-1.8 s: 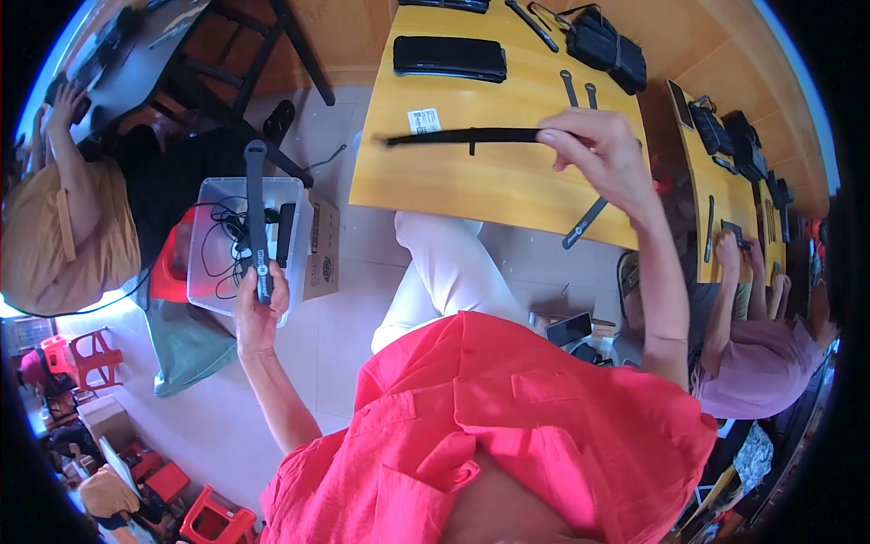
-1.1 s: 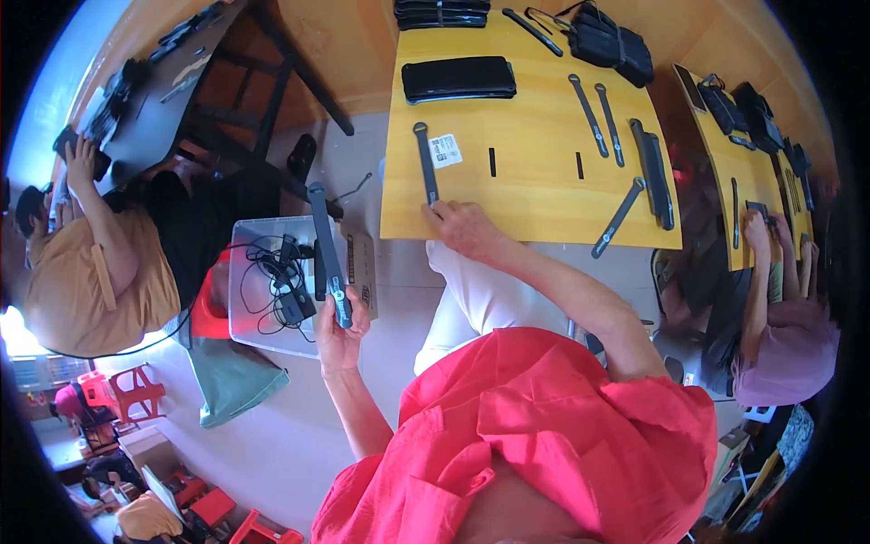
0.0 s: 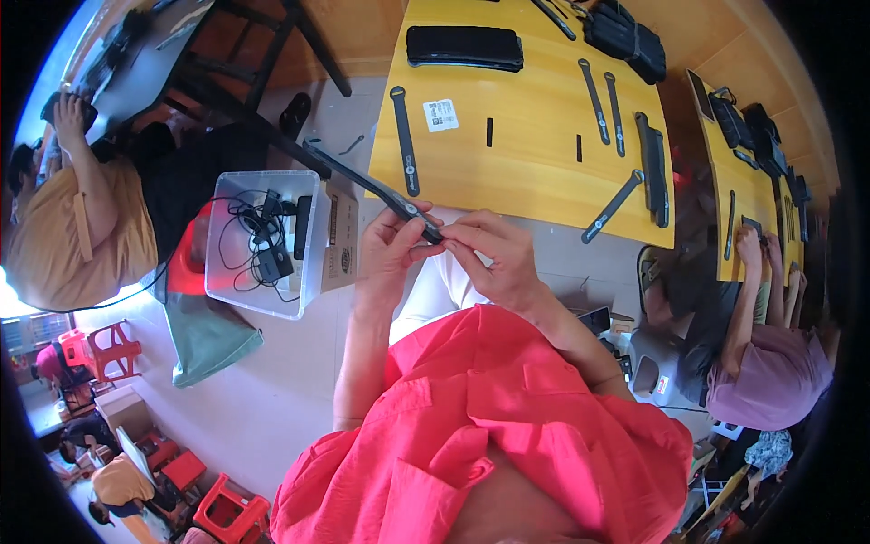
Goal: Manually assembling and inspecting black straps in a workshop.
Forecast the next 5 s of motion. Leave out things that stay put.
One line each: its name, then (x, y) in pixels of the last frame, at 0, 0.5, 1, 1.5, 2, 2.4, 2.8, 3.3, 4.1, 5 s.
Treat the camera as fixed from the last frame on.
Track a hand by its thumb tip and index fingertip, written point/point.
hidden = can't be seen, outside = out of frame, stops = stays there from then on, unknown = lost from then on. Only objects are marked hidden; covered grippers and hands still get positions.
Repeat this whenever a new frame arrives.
stack of black straps: (374, 186) (383, 185) (391, 179) (389, 178) (393, 165) (456, 197) (508, 240) (422, 187) (556, 127) (497, 126)
black hook-and-loop strap: hidden hidden hidden hidden hidden (474, 211) (582, 191) (721, 225) (694, 288) (665, 270)
left hand: (418, 219)/(424, 205) (431, 221)/(432, 209) (439, 221)/(441, 210) (442, 223)/(440, 209) (445, 229)/(443, 214) (448, 255)/(461, 259) (438, 284)/(437, 307) (380, 254)/(399, 261) (524, 155)/(528, 150) (479, 158)/(482, 147)
right hand: (456, 241)/(450, 229) (458, 240)/(452, 230) (462, 230)/(460, 223) (461, 235)/(456, 228) (463, 226)/(464, 224) (511, 187)/(512, 183) (636, 154)/(633, 152) (776, 247)/(778, 239) (756, 282)/(754, 274) (737, 242)/(731, 238)

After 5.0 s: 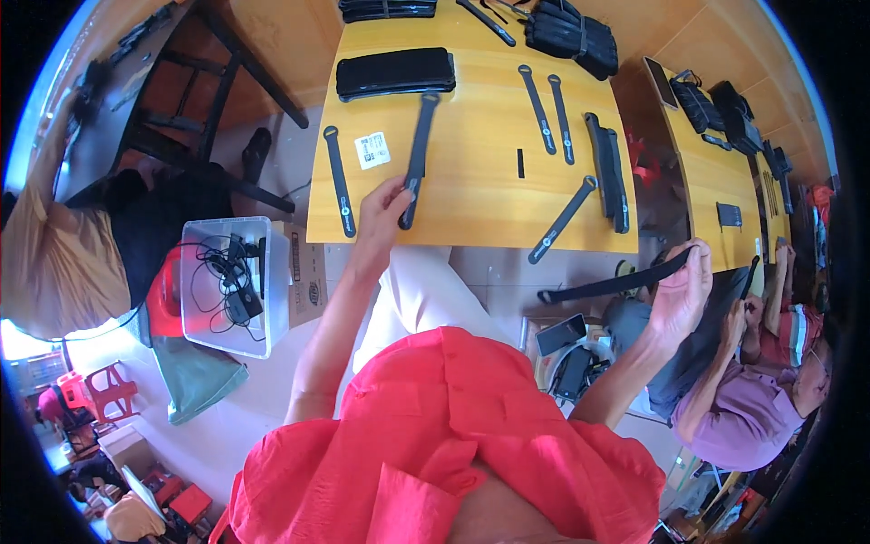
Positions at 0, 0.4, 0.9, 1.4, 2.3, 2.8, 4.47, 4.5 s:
stack of black straps: (417, 159) (378, 175) stops
black hook-and-loop strap: (618, 284) (597, 280) (587, 288) (579, 291) (548, 280) (500, 316) (465, 141) (466, 142)
left hand: (410, 190)/(415, 178) (385, 207)/(377, 193) (403, 204)/(400, 174) outside outside (506, 295)/(529, 277) (422, 135)/(419, 130) (422, 135)/(419, 129)
right hand: (701, 245)/(694, 241) (680, 245)/(673, 240) (669, 242)/(661, 240) (662, 231)/(655, 226) (624, 221)/(616, 216) (518, 328)/(521, 314) (519, 145)/(521, 148) (519, 145)/(522, 148)

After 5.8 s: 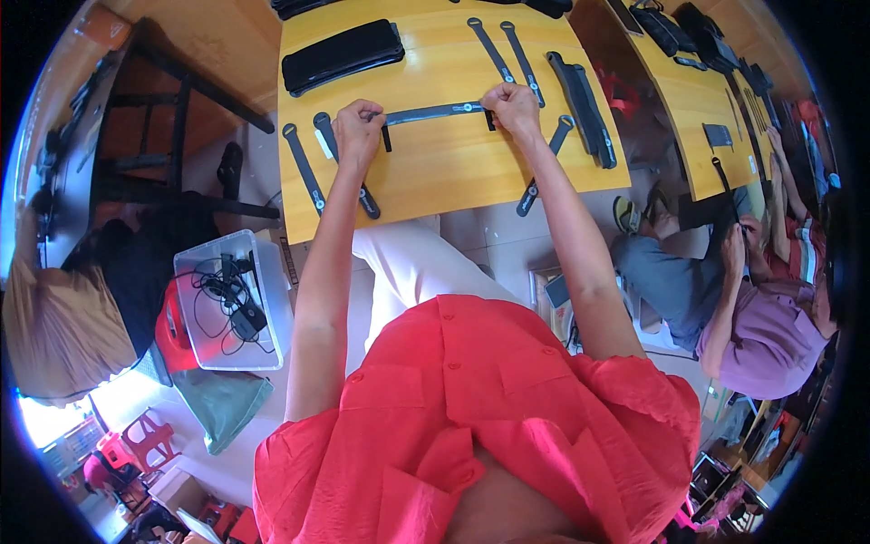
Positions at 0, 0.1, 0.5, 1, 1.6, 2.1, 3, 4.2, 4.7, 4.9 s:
black hook-and-loop strap: (551, 156) (551, 156) (551, 156) (551, 156) (551, 156) (551, 156) (551, 172) (457, 155) (438, 141) (434, 130)
left hand: (382, 116)/(378, 111) (382, 116)/(377, 111) (382, 116)/(377, 110) (381, 119)/(376, 109) (378, 120)/(378, 118) (438, 150)/(410, 110) (428, 134)/(416, 118) (395, 144)/(404, 137) (376, 147)/(380, 143) (375, 138)/(375, 136)
right hand: (486, 101)/(486, 102) (486, 101)/(487, 102) (484, 102)/(487, 103) (485, 102)/(489, 103) (484, 101)/(486, 101) (445, 146)/(456, 108) (542, 213)/(533, 187) (541, 148)/(523, 148) (514, 139)/(510, 127) (508, 128)/(507, 120)

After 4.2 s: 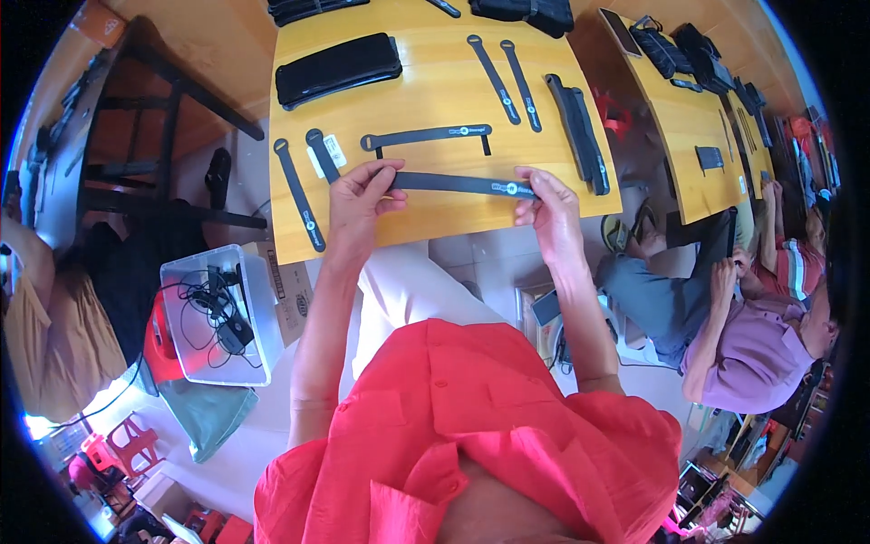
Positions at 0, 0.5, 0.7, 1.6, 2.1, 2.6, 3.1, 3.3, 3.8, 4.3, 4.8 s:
black hook-and-loop strap: (453, 184) (435, 171) (431, 159) (428, 146) stops
left hand: (389, 168)/(399, 161) (369, 168)/(373, 163) (368, 158)/(368, 155) (365, 149)/(362, 150) stops
right hand: (537, 177)/(519, 175) (509, 164)/(505, 152) (504, 152)/(503, 143) (495, 134)/(497, 125) stops

